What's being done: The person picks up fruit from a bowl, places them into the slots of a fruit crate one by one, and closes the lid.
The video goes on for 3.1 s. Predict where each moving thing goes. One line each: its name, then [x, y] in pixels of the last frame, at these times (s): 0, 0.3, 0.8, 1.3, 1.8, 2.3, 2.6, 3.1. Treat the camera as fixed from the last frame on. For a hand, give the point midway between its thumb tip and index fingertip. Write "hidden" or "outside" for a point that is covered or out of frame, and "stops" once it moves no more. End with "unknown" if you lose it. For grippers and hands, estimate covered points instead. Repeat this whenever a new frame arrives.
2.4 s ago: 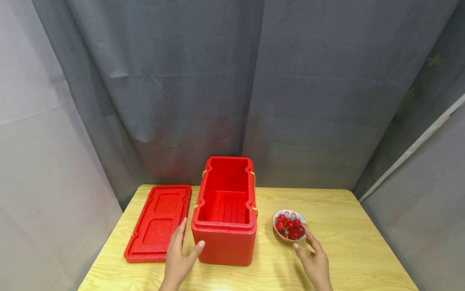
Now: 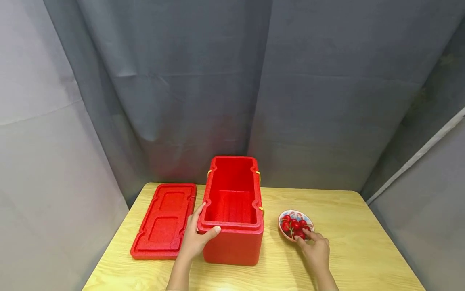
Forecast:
dark red cherry: [306, 231] [306, 232] [302, 232] [298, 219] [292, 204] [283, 191] [277, 185] [261, 170]
right hand: [304, 231] [306, 230] [305, 228] [304, 216] [298, 202] [288, 189] [282, 183] [269, 169]

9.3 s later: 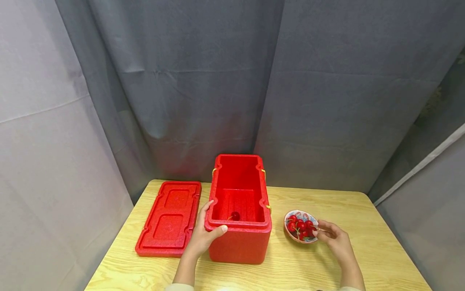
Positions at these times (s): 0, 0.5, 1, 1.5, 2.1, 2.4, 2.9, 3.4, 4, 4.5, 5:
dark red cherry: [313, 232] [315, 231] [314, 230] [313, 231] [318, 230] [315, 228] [310, 220] [302, 207] [296, 194] [291, 185] [283, 179]
right hand: [320, 223] [320, 226] [319, 225] [318, 227] [323, 227] [319, 223] [314, 216] [309, 204] [301, 191] [297, 183] [288, 176]

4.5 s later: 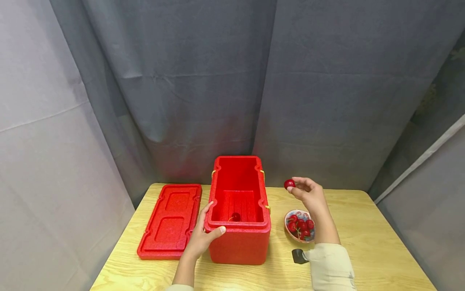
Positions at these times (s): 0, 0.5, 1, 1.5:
dark red cherry: [289, 184] [281, 179] [270, 172] [260, 171]
right hand: [295, 182] [287, 176] [276, 171] [267, 171]

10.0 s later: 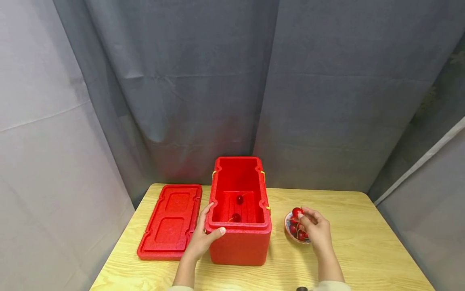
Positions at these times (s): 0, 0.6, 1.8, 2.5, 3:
bright red cherry: [297, 213] [288, 201] [276, 173] [262, 166] [251, 165]
right hand: [305, 209] [295, 198] [282, 171] [266, 166] [257, 165]

